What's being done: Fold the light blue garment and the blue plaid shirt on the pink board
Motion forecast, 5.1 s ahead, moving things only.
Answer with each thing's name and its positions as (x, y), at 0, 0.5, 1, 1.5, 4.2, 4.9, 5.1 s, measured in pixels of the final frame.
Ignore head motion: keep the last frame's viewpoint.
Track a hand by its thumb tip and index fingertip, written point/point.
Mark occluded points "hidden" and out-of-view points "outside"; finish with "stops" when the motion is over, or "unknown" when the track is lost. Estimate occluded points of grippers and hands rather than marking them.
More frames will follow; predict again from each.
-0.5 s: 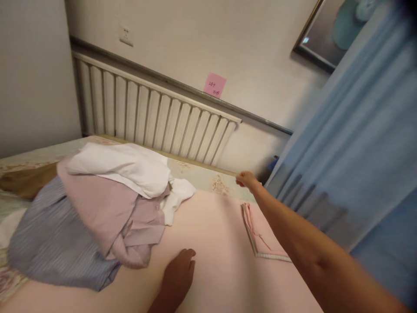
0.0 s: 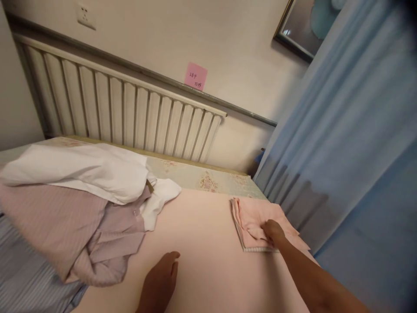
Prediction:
light pink shirt: (246, 216) (244, 202) (105, 138) (52, 169) stops
white striped shirt: (259, 250) (259, 250) (259, 250) hidden (115, 221) stops
left hand: (172, 262)/(178, 256) (172, 264)/(179, 259) (171, 271)/(179, 264) (172, 266)/(179, 261) (173, 264)/(179, 258) (170, 271)/(178, 265) (169, 273)/(176, 269)

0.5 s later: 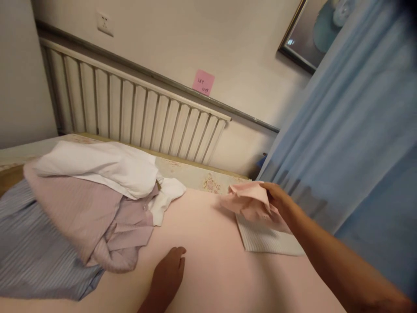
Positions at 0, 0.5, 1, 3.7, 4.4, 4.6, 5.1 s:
light pink shirt: (249, 202) (127, 138) (78, 163) stops
white striped shirt: (267, 239) (267, 239) hidden (128, 214) stops
left hand: (180, 257)/(186, 254) (178, 263)/(186, 258) (180, 259)/(186, 255) (180, 258)/(186, 252) (178, 263)/(185, 258) (177, 265)/(184, 262) (176, 292)/(182, 291)
right hand: (259, 184)/(259, 187) (163, 126)/(165, 132) unknown

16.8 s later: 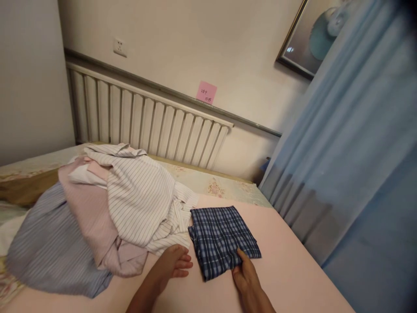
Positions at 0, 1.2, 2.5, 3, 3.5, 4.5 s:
blue plaid shirt: hidden (217, 242) hidden hidden (241, 270) (236, 237)
left hand: (187, 245)/(187, 251) (191, 245)/(189, 252) (196, 248)/(193, 255) unknown

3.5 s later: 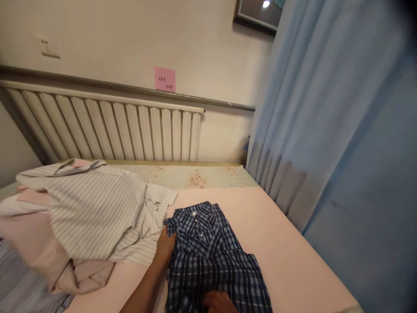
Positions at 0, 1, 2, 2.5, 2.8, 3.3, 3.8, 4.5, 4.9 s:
blue plaid shirt: (212, 261) (211, 228) (209, 254) (208, 258) stops
left hand: (175, 232)/(173, 224) (177, 207)/(172, 200) (171, 297)/(171, 288) (163, 311)/(165, 293) (169, 311)/(167, 294) outside/(168, 296) stops
right hand: (207, 308)/(200, 311) (203, 267)/(202, 263) unknown

